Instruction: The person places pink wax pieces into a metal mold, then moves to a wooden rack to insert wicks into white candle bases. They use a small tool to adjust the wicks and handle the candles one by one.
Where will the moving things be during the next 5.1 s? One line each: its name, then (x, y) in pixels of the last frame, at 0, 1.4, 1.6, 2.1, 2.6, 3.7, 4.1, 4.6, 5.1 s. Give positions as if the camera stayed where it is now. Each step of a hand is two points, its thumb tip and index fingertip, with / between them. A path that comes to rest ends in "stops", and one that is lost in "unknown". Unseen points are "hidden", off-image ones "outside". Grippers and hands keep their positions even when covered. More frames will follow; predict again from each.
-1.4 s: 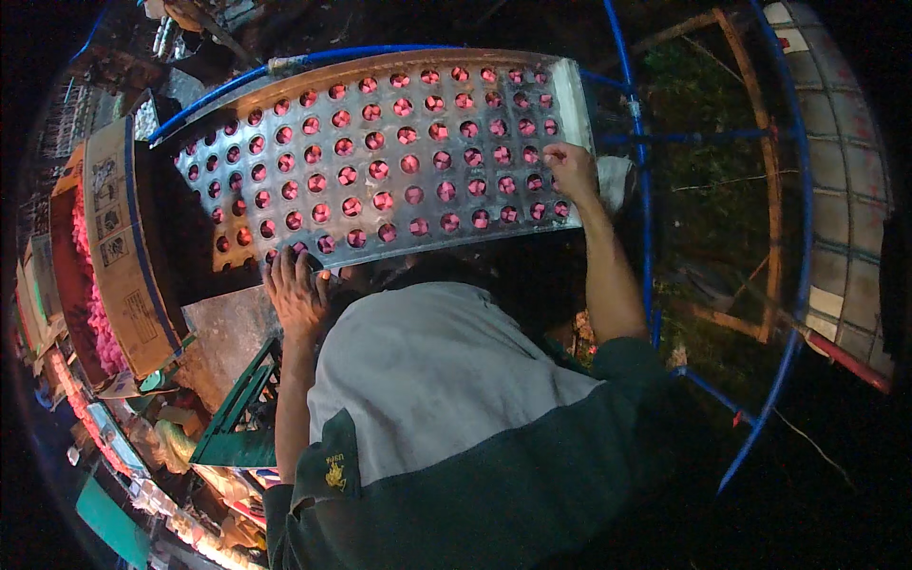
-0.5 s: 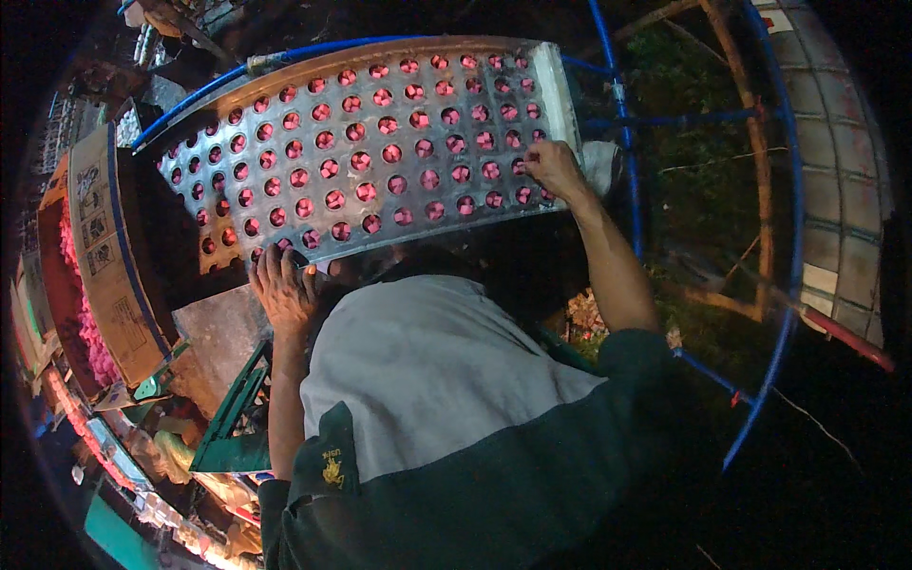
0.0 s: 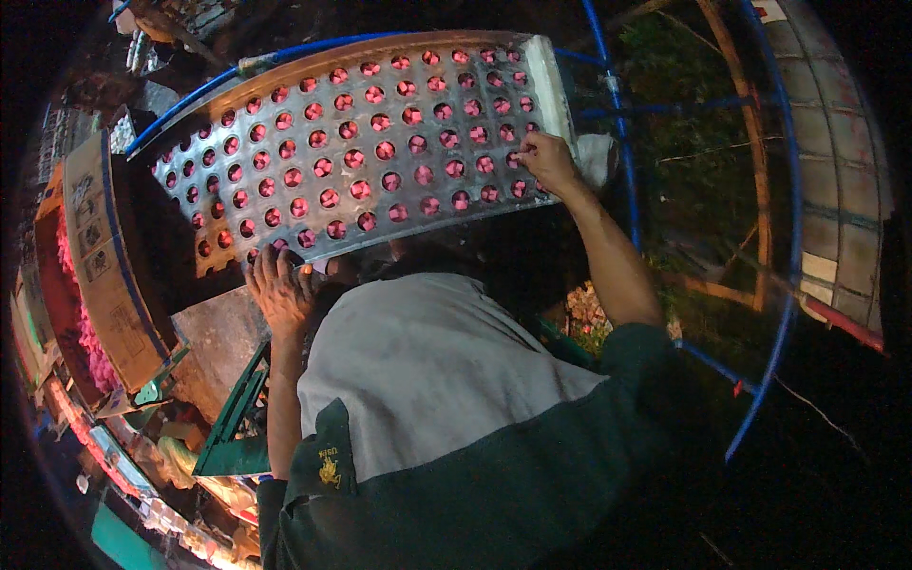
left hand: (304, 265)/(282, 246) (303, 268)/(283, 248) (314, 264)/(289, 241) (345, 233)/(329, 221) (346, 229)/(329, 219) stops
right hand: (515, 158)/(522, 152) (510, 195)/(515, 186) (468, 210)/(475, 201) (464, 199)/(476, 190) (455, 174)/(455, 171) (433, 172)/(431, 163) (428, 172)/(435, 161) (431, 168)/(438, 155) (436, 165)/(445, 147)

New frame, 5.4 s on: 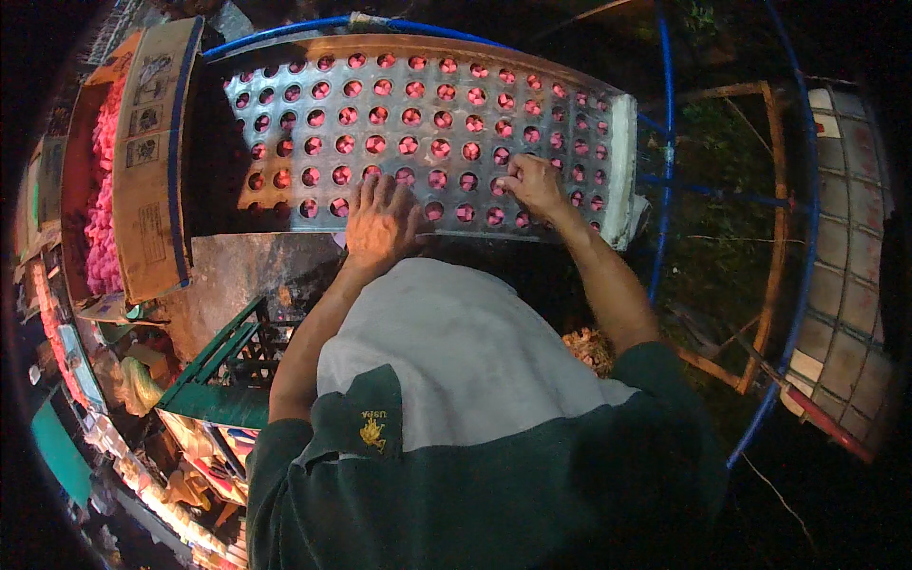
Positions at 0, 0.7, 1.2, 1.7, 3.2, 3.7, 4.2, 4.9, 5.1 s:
cardboard box of pink wax pieces: (121, 167) (121, 167) (121, 167) (121, 167) (124, 203) (137, 190) (76, 248) (73, 334) (78, 334)
left hand: (414, 211)/(407, 185) (444, 217)/(434, 183) (446, 215)/(439, 178) (442, 215)/(439, 177) (97, 243)/(96, 248) (109, 170)/(115, 159) (60, 218)/(61, 208) (68, 340)/(70, 340) (84, 346)/(86, 345)
right hand: (498, 182)/(510, 170) (481, 171)/(474, 152) (474, 209)/(482, 203) (465, 215)/(471, 213) (218, 93)/(205, 111) (233, 89)/(232, 91) unknown

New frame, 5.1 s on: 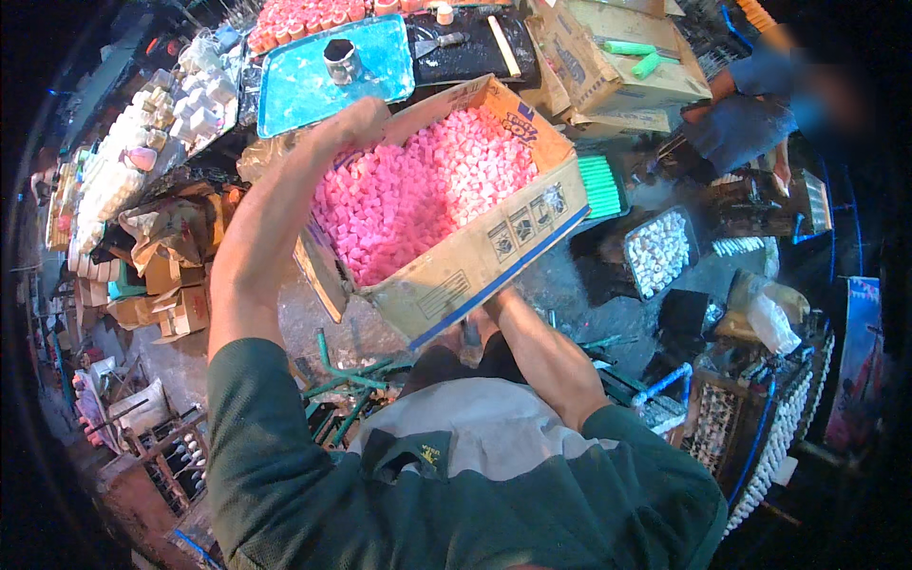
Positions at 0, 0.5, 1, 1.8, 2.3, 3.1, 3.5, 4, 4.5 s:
cardboard box of pink wax pieces: (439, 207) (445, 182) (443, 181) (459, 162) (402, 162) (316, 340) (316, 340) hidden hidden
left hand: (377, 135)/(376, 134) (389, 162)/(389, 162) (385, 183)/(390, 176) (381, 175)/(377, 162) (385, 303)/(372, 297) (388, 353)/(365, 355) (366, 435)/(349, 442) (279, 419)/(275, 427) (269, 390)/(275, 397)

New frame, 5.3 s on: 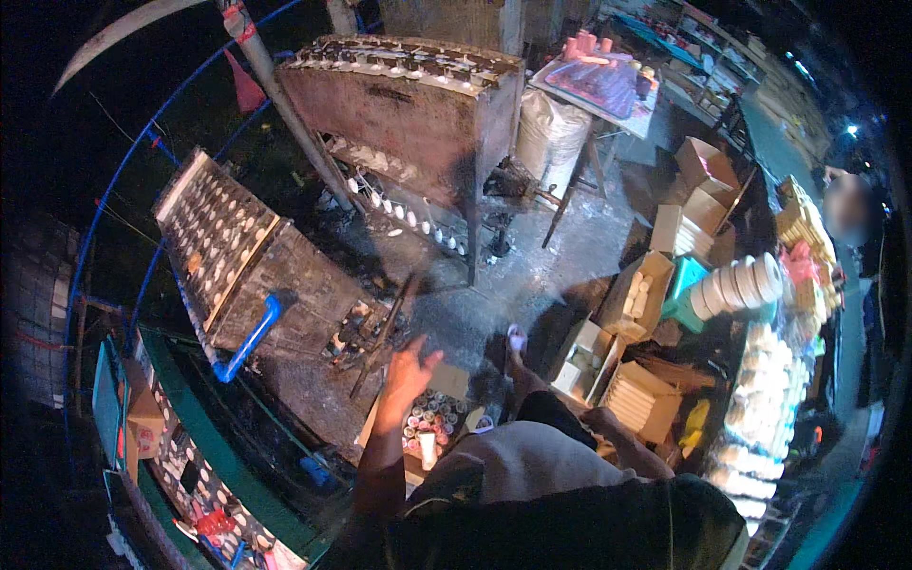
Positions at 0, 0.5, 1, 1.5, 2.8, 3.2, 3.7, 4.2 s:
left hand: (440, 355)/(422, 340) (481, 132)/(454, 100) (485, 148)/(463, 111) (481, 145)/(456, 115) (461, 160)/(427, 135) (456, 152)/(419, 153) (484, 129)/(446, 132) (496, 106)/(453, 128)
right hand: (581, 420)/(578, 418) (576, 336)/(579, 340) (580, 329)/(581, 329) (612, 312)/(610, 317) (588, 173)/(585, 175) (552, 107)/(547, 107) outside (466, 59)/(448, 55)

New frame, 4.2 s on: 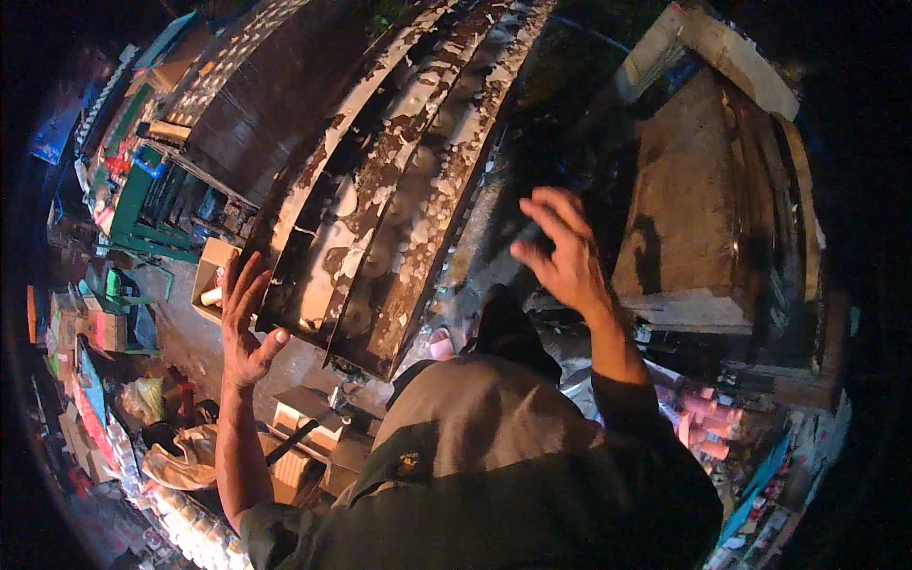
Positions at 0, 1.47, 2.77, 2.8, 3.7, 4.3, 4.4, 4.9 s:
left hand: (290, 331)/(267, 270) (265, 296)/(237, 275) (291, 393)/(262, 384) (310, 399)/(279, 392) (399, 402)/(379, 389) (449, 456)/(443, 462) (448, 468)/(446, 473) (472, 486)/(481, 486)
right hand: (511, 246)/(524, 205) (460, 170)/(465, 138) (486, 185)/(461, 157) (491, 183)/(462, 157) (427, 302)/(418, 278) (398, 422)/(372, 419) (378, 448)/(365, 448) (394, 426)/(378, 418)

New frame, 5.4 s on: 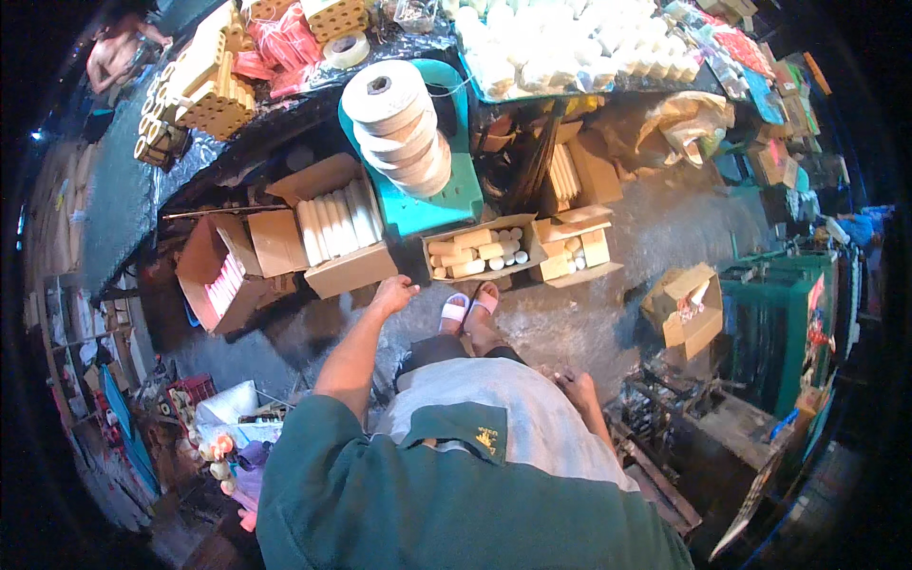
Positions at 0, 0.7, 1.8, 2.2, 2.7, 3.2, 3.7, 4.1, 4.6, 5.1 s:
small thin wooden stick: hidden hidden (377, 23) (493, 151) (569, 350) (518, 359) (549, 475) outside (634, 566) hidden
left hand: (417, 291)/(406, 285) (401, 51)/(400, 51) (367, 27)/(363, 20) (450, 137)/(460, 124) (464, 133)/(479, 130) (490, 268)/(510, 248) (535, 451)/(537, 449) (563, 501)/(572, 492) (598, 517)/(610, 516) (594, 562)/(619, 563)
right hand: (554, 381)/(559, 375) (554, 386)/(553, 389) (502, 367)/(509, 372) (488, 178)/(504, 166) (591, 360)/(590, 357) (545, 370)/(539, 374) (560, 488)/(557, 479) outside outside/(637, 569) (638, 557)/(638, 556)

